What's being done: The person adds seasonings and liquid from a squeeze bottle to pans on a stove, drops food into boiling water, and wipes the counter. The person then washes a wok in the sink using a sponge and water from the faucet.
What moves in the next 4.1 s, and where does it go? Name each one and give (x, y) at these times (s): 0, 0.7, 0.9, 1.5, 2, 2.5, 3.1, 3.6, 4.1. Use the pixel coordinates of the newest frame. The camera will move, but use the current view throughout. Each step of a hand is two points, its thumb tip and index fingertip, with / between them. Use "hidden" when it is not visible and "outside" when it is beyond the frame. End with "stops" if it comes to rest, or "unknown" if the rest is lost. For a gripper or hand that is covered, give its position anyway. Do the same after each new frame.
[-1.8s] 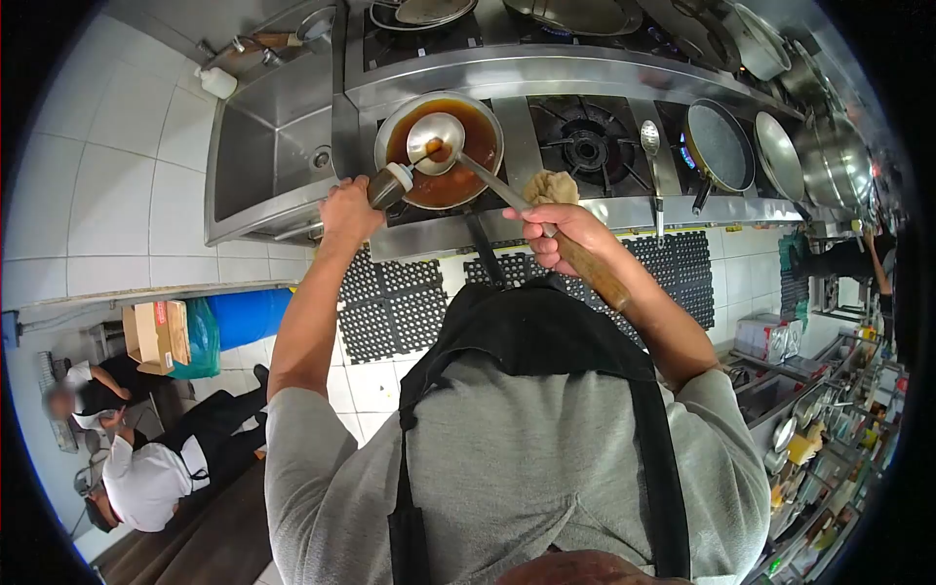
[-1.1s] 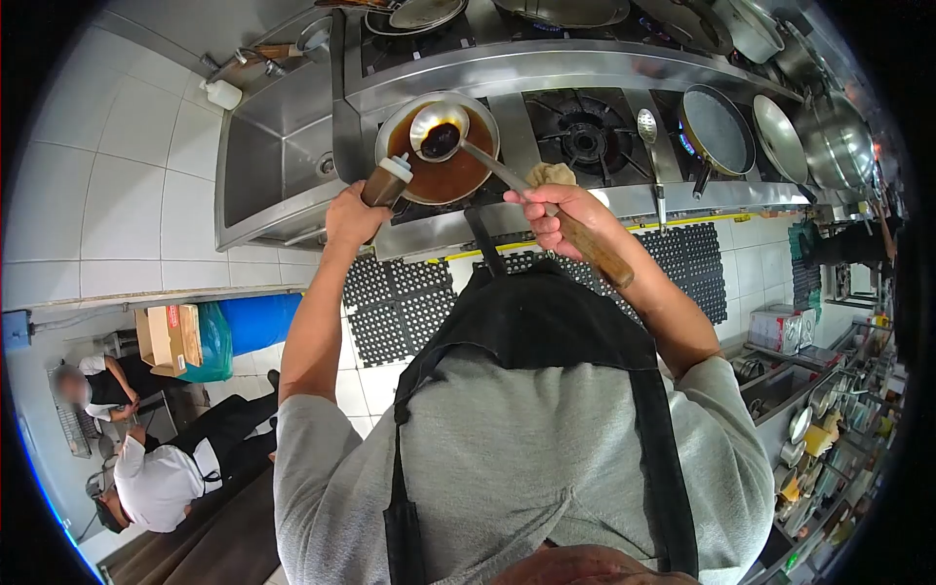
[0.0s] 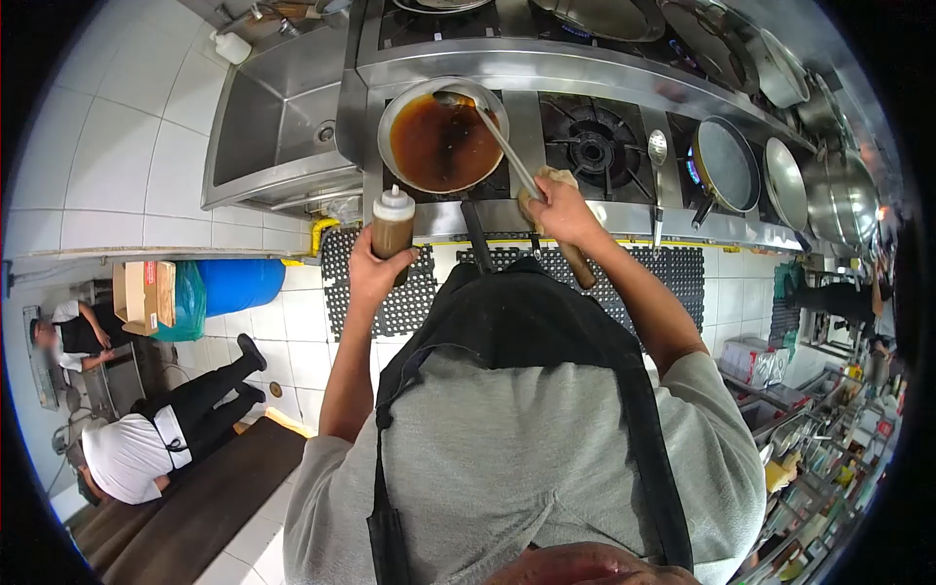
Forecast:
squeeze bottle of dark sauce: (392, 230) (394, 268) (400, 269) (401, 269) (404, 273) (415, 295) (518, 231) (674, 259) (748, 374)
metal ladle with wooden handle: (515, 164) (474, 184) (472, 182) (510, 143) (541, 175) (630, 158) (706, 194) (709, 232) hidden
left hand: (414, 253)/(392, 227) (416, 289)/(395, 270) (418, 291)/(398, 271) (420, 291)/(399, 271) (439, 293)/(414, 276) (467, 305)/(436, 282) (576, 261)/(562, 230) (699, 315)/(713, 283) (746, 424)/(760, 410)
right hand: (532, 200)/(537, 194) (510, 187)/(493, 194) (512, 182)/(493, 188) (567, 185)/(552, 164) (579, 221)/(573, 191) (617, 198)/(623, 173) (653, 252)/(662, 230) (700, 388)/(712, 378) (681, 482)/(689, 479)

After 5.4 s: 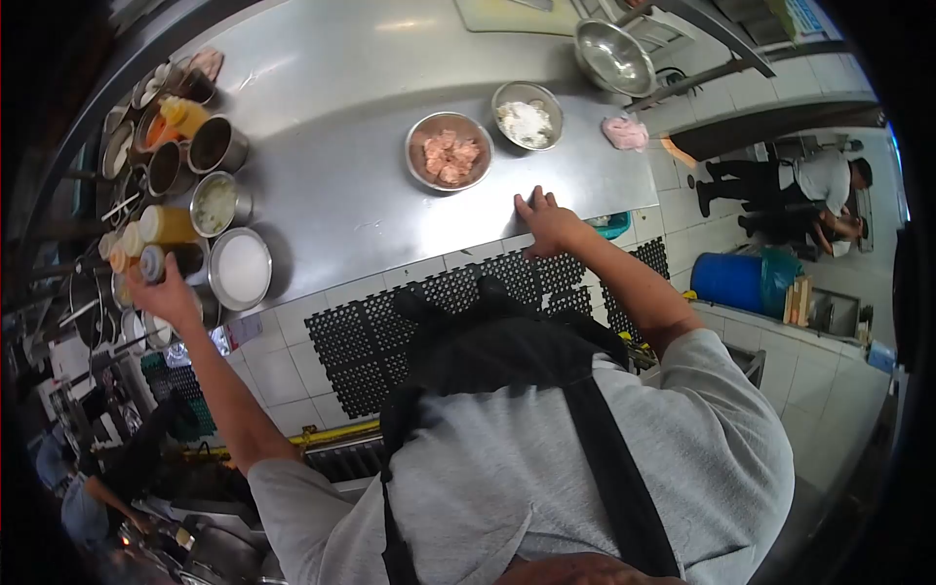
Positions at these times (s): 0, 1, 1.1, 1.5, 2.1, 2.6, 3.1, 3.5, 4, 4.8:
pink cloth: (624, 133) (564, 186) (537, 203) (335, 213) (293, 161) (573, 179) hidden hidden hidden hidden
small steel bowl: (449, 152) (449, 152) (449, 152) (449, 152) (449, 152) (449, 152) (508, 271) (548, 442) (520, 554) (512, 580)
raw meat pieces: (450, 156) (450, 156) (450, 156) (450, 156) (450, 156) (450, 156) (508, 272) (544, 436) (512, 552) (516, 536)
left hand: (169, 250)/(135, 258) (480, 390)/(477, 391) (478, 392)/(474, 393) (476, 389)/(474, 389) (453, 399)/(452, 397) (434, 201)/(420, 204) (525, 315)/(503, 314) (597, 467)/(579, 462) (646, 430)/(636, 423) (646, 322)/(638, 318)
right hand: (532, 256)/(521, 195) (577, 203)/(567, 171) (553, 224)/(539, 192) (354, 228)/(344, 205) (314, 168)/(299, 156) (590, 189)/(574, 176) (555, 263)/(548, 262) (564, 431)/(567, 423) (529, 558)/(513, 561) (509, 574)/(508, 572)

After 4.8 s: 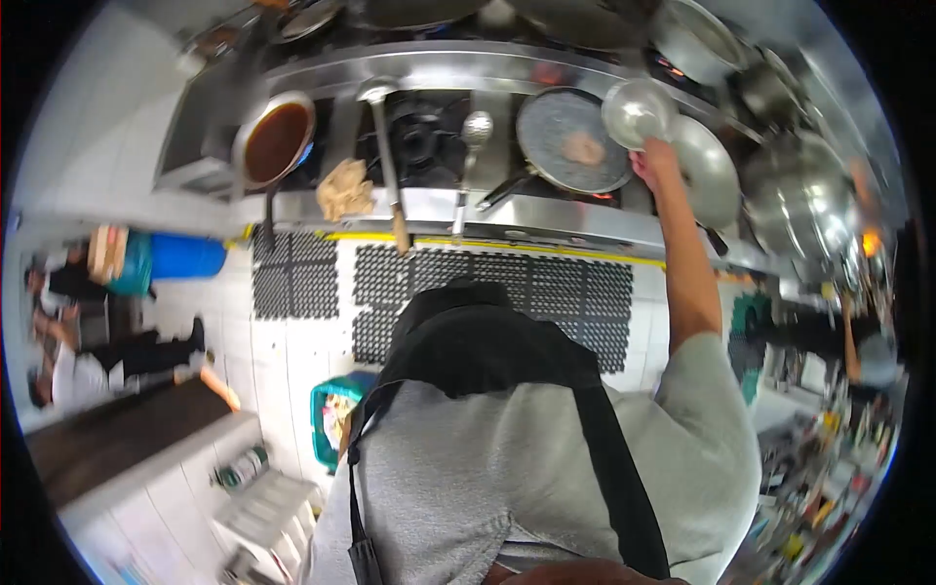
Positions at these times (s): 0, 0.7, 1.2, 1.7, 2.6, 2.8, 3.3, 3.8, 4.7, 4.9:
small steel bowl: (639, 114) (342, 289) (259, 323) (259, 390) (226, 336) (203, 314) (174, 231) (192, 139) hidden hidden
beige rag: (345, 190) (345, 190) (339, 182) (398, 75) (343, 200) (345, 198) stops
left hand: (361, 405)/(366, 401) (326, 339)/(330, 335) (255, 351)/(253, 346) (259, 377)/(262, 378) (214, 351)/(214, 354) (196, 332)/(194, 336) (163, 250)/(161, 251) (186, 150)/(187, 151) (210, 134)/(214, 131) (189, 148)/(194, 142)
right hand: (643, 142)/(641, 140) (367, 303)/(369, 306) (316, 218)/(315, 202) (385, 79)/(388, 66) (335, 202)/(334, 185) (339, 199)/(340, 184) (339, 197)/(345, 180) (299, 305)/(317, 303) (213, 376)/(220, 380) (228, 405)/(233, 406)

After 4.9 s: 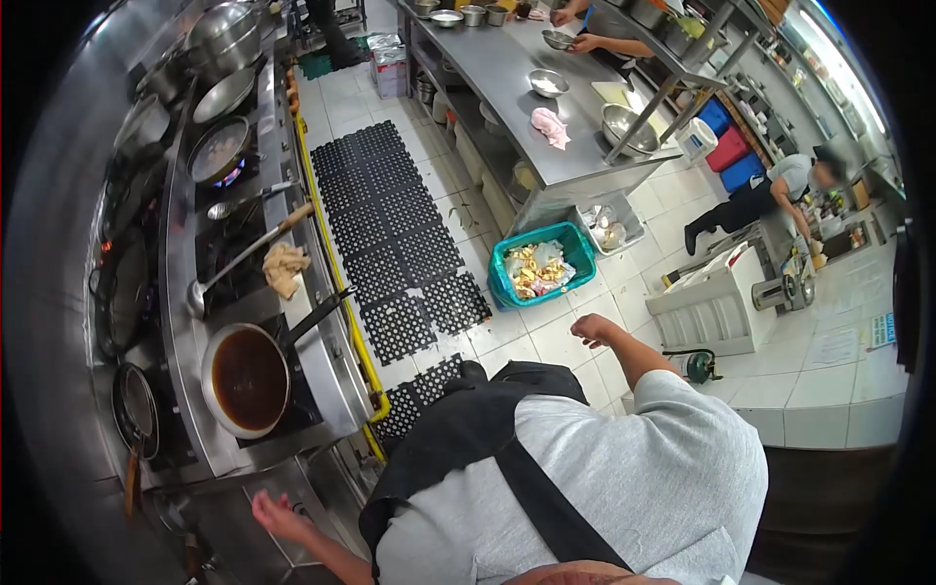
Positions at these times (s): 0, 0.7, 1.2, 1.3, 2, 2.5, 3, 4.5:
metal ladle with wooden handle: (252, 250) (252, 250) (252, 250) (252, 250) (252, 250) (252, 250) (252, 250) (230, 246)
pink cloth: (550, 127) (550, 127) (550, 127) (550, 127) (517, 70) (473, 56) hidden hidden
left hand: (263, 494)/(259, 494) (409, 262)/(411, 262) (360, 139)/(363, 138) (352, 143)/(355, 143) (355, 118)/(356, 126) (362, 205)/(362, 212) (371, 250)/(373, 253) (280, 256)/(272, 265)
right hand: (573, 333)/(573, 333) (576, 304)/(577, 308) (546, 253)/(533, 248) (537, 201)/(530, 197) (504, 65)/(515, 67) (463, 53)/(472, 48) (372, 102)/(370, 104) (252, 216)/(248, 216)

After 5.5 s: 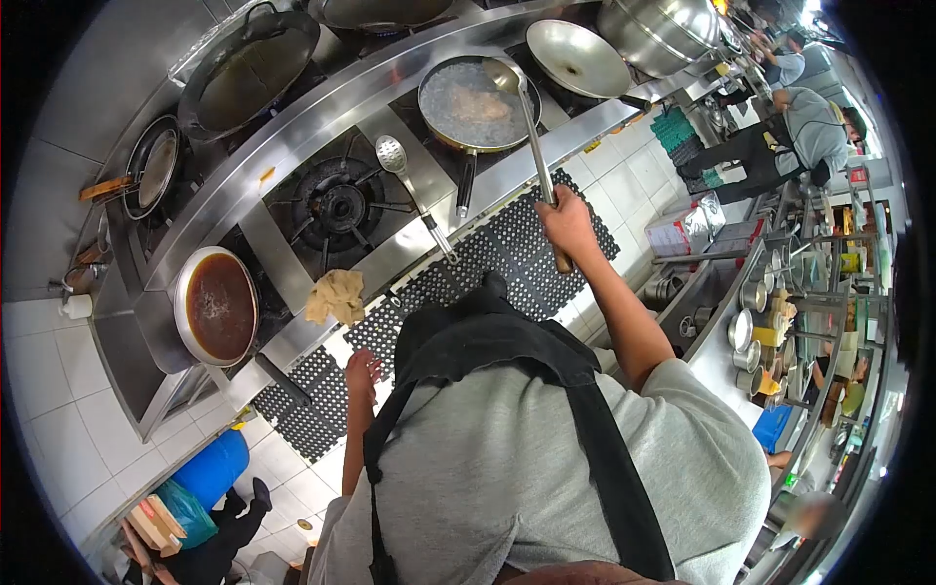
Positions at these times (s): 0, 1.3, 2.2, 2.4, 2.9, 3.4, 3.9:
metal ladle with wooden handle: (538, 156) (522, 171) (522, 177) (521, 179) (510, 152) (382, 194) (383, 201)
left hand: (370, 355)/(370, 349) (392, 401)/(385, 399) (376, 383)/(379, 382) (376, 386)/(380, 385) (379, 390)/(384, 390) (360, 376)/(361, 371) (404, 445)/(411, 444)
right hand: (542, 204)/(549, 201) (535, 203)/(524, 205) (544, 219)/(533, 220) (541, 218)/(532, 219) (516, 218)/(515, 212) (411, 254)/(404, 220) (336, 312)/(314, 301)

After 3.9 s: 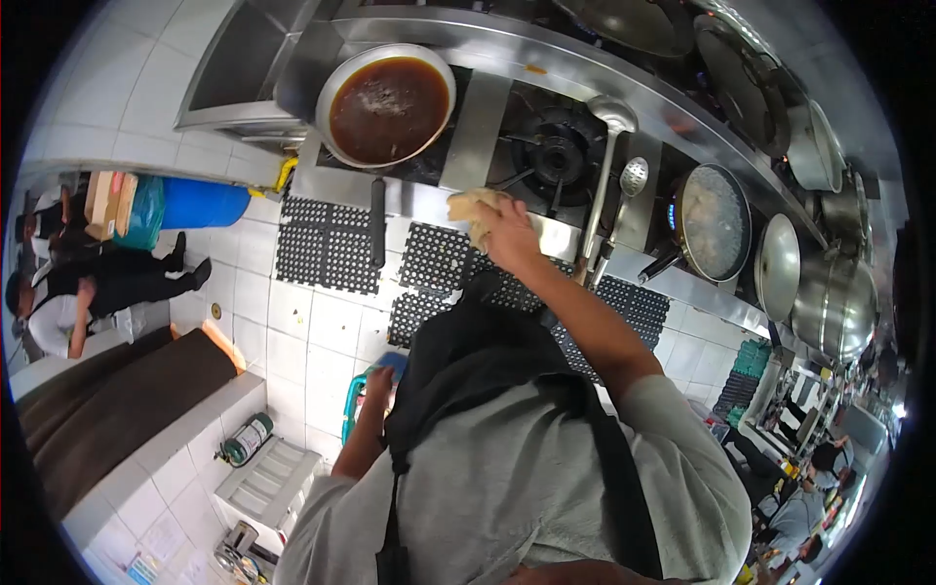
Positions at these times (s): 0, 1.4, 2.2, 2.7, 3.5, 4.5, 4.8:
beige rag: (483, 214) (424, 195) (472, 217) (522, 214) stops
silver wok with black handle: (778, 268) (778, 268) (778, 268) (778, 268) (778, 268) (789, 294) (787, 282)
left hand: (391, 365)/(395, 368) (436, 217)/(428, 193) (487, 233)/(496, 211) (613, 366)/(620, 357) (684, 391)/(679, 388) (775, 331)/(776, 332) (774, 314)/(773, 318)
right hand: (490, 232)/(486, 204) (489, 202)/(488, 178) (589, 373)/(594, 354) (618, 451)/(624, 442) (627, 484)/(627, 478) (602, 489)/(598, 487) (607, 493)/(604, 491)

